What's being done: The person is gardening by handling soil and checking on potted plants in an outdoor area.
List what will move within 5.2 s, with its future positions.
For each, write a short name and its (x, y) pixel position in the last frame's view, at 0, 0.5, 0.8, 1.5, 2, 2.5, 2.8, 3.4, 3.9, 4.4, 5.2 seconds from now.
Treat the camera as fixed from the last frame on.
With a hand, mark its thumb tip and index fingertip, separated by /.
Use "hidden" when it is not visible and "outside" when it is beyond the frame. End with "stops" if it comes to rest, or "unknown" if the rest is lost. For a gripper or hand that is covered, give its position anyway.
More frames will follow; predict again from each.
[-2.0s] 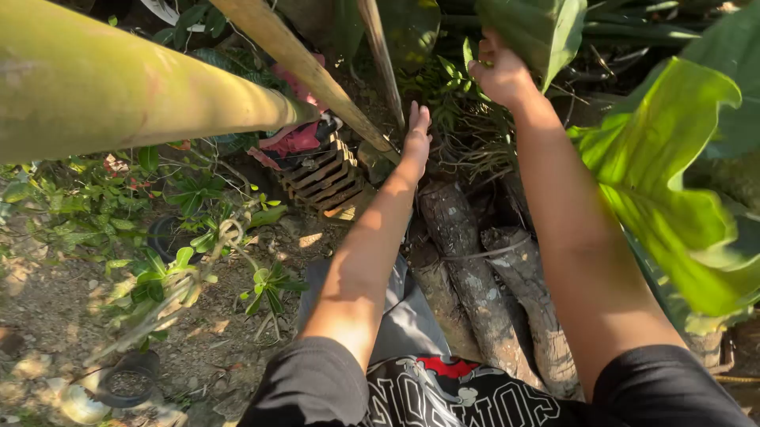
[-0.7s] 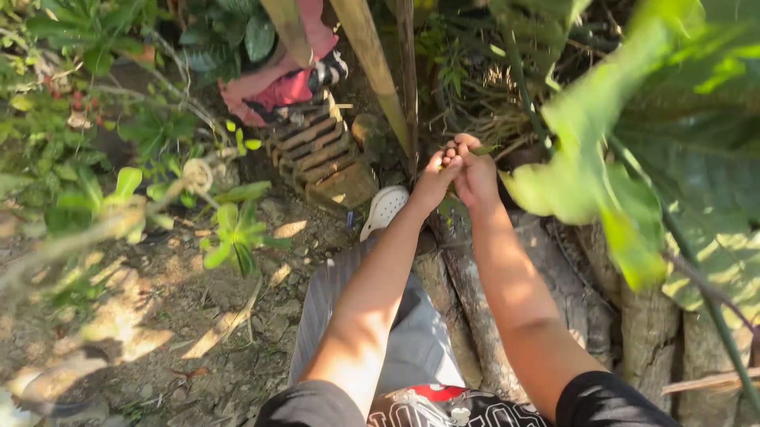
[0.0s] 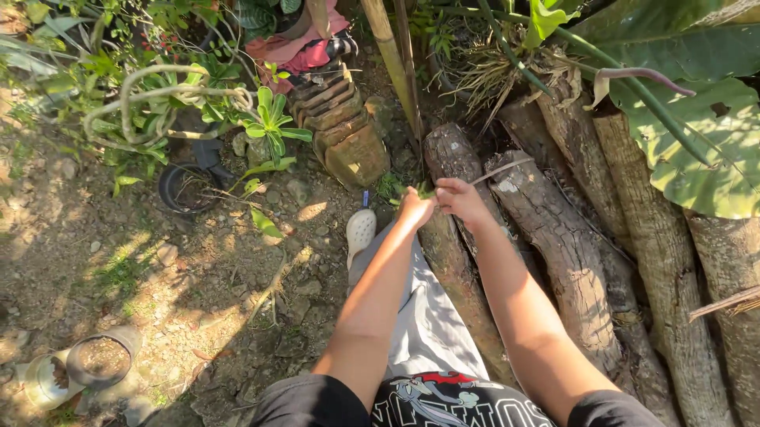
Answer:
bunch of leafy weeds: hidden hidden hidden hidden hidden hidden hidden (453, 116) (406, 229) (394, 265) (392, 281)
left hand: (436, 196)/(414, 189) (379, 196)/(376, 193) (348, 178)/(346, 170) (398, 142)/(398, 132) (438, 31)/(420, 29) (422, 32)/(424, 34) (407, 43)/(418, 33) (412, 103)/(418, 95) (382, 185)/(377, 175) (360, 237)/(362, 227) (315, 215)/(384, 226)
right hand: (437, 191)/(436, 181) (405, 183)/(408, 176) (398, 151)/(399, 148) (415, 96)/(415, 92) (436, 22)/(443, 9) (441, 20)/(432, 22) (442, 23)/(436, 24) (460, 81)/(456, 89) (411, 203)/(416, 207) (414, 280)/(423, 273) (312, 320)/(307, 282)

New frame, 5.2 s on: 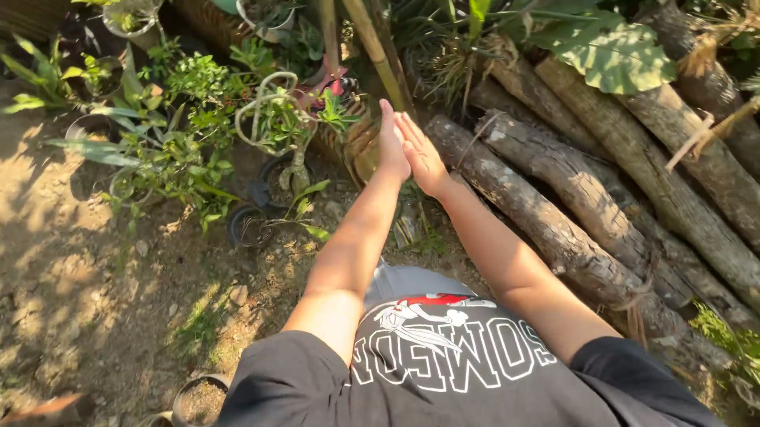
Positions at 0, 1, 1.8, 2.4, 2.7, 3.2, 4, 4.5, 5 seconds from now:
small black plant pot: (249, 225) (249, 225) (249, 225) (249, 225) (249, 225) (249, 225) (249, 225) (289, 239) (267, 242)
left hand: (380, 109)/(421, 112) (504, 179)/(503, 156) (399, 214)/(399, 209) (314, 247)/(316, 241) (304, 260)/(305, 254) (262, 265)/(267, 259) (271, 255)/(276, 255) (285, 266)/(288, 264) (274, 265)/(273, 270)
right hand: (404, 144)/(396, 117) (547, 172)/(512, 159) (430, 237)/(428, 233) (377, 247)/(377, 241) (368, 252)/(367, 246) (333, 240)/(335, 237) (282, 242)/(285, 243) (298, 242)/(299, 236) (281, 244)/(280, 236)

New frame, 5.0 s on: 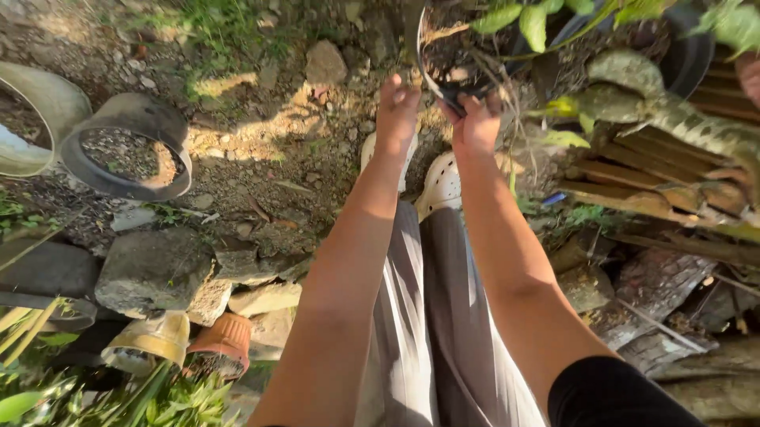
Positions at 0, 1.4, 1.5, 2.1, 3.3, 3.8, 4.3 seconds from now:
small black plant pot: (461, 59) (522, 9) hidden hidden hidden hidden hidden
left hand: (413, 93)/(399, 77) (404, 72)/(405, 55) (401, 39)/(403, 19) outside unknown
right hand: (464, 97)/(480, 77) (489, 32)/(469, 47) outside unknown

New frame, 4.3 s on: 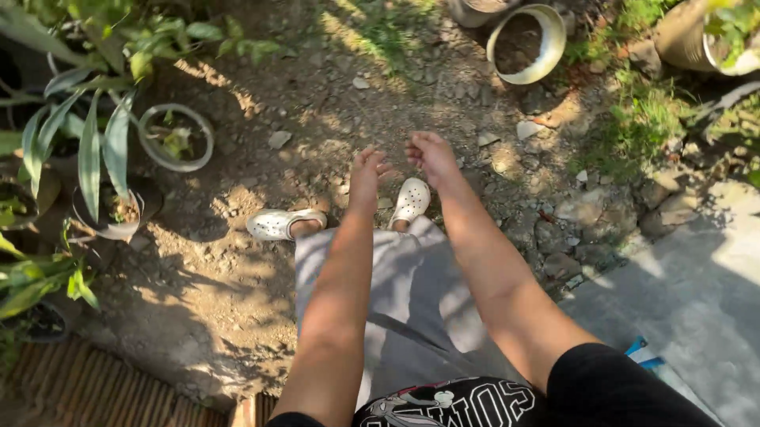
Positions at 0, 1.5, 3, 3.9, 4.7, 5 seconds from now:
cream plastic pot of soil: (526, 44) (442, 128) outside outside outside outside
left hand: (378, 153)/(374, 147) (420, 146)/(398, 132) outside outside outside outside
right hand: (415, 137)/(409, 133) (480, 166)/(476, 164) outside outside outside outside

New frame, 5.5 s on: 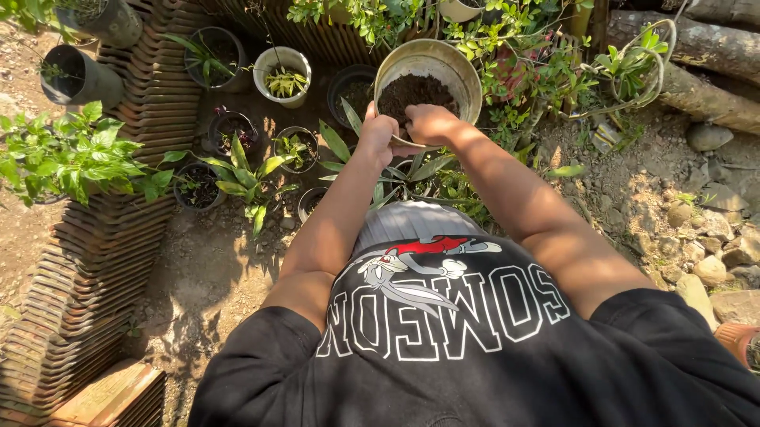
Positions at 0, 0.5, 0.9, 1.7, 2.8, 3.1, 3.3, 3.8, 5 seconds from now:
cream plastic pot of soil: (427, 91) (402, 109) (402, 111) (430, 105) (360, 125) (318, 140) (297, 137) (315, 120) (321, 237)
left hand: (396, 129)/(383, 96) (384, 139)/(368, 114) (380, 143)/(366, 114) (400, 142)/(390, 104) (352, 165)/(331, 140) (313, 177)/(289, 156) (292, 175)/(268, 157) (293, 157)/(273, 132) (287, 265)/(281, 224)
right hand: (408, 128)/(410, 120) (464, 37)/(456, 42) (423, 97)/(421, 84) (401, 135)/(410, 95) (360, 128)/(356, 136) (312, 47)/(305, 39) (285, 42)/(288, 41) (275, 149)/(280, 113) (291, 271)/(313, 238)

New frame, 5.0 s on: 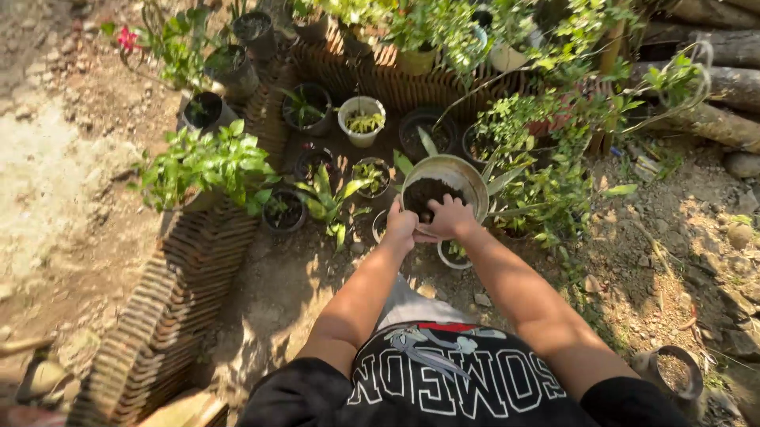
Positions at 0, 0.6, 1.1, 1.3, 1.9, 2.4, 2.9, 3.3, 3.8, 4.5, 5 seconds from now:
cream plastic pot of soil: (444, 196) (337, 174) (269, 137) (242, 120) (232, 109) (230, 86) (272, 102) (263, 103) (231, 96) (232, 84) (274, 82)
left hand: (416, 220)/(405, 191) (320, 208)/(308, 184) (254, 169)/(244, 150) (230, 154)/(214, 134) (224, 144)/(210, 131) (214, 119)/(201, 99) (247, 127)/(242, 106) (240, 129)/(237, 110) (216, 124)/(209, 109) (214, 114)/(202, 96) (249, 111)/(243, 89)
right hand: (417, 229)/(430, 204) (325, 165)/(322, 165) (279, 100)/(276, 108) (287, 63)/(280, 68) (288, 71)/(289, 70) (249, 42)/(248, 37) (239, 131)/(256, 111) (252, 137)/(259, 136) (263, 19)/(260, 26) (236, 48)/(237, 46) (261, 118)/(254, 115)

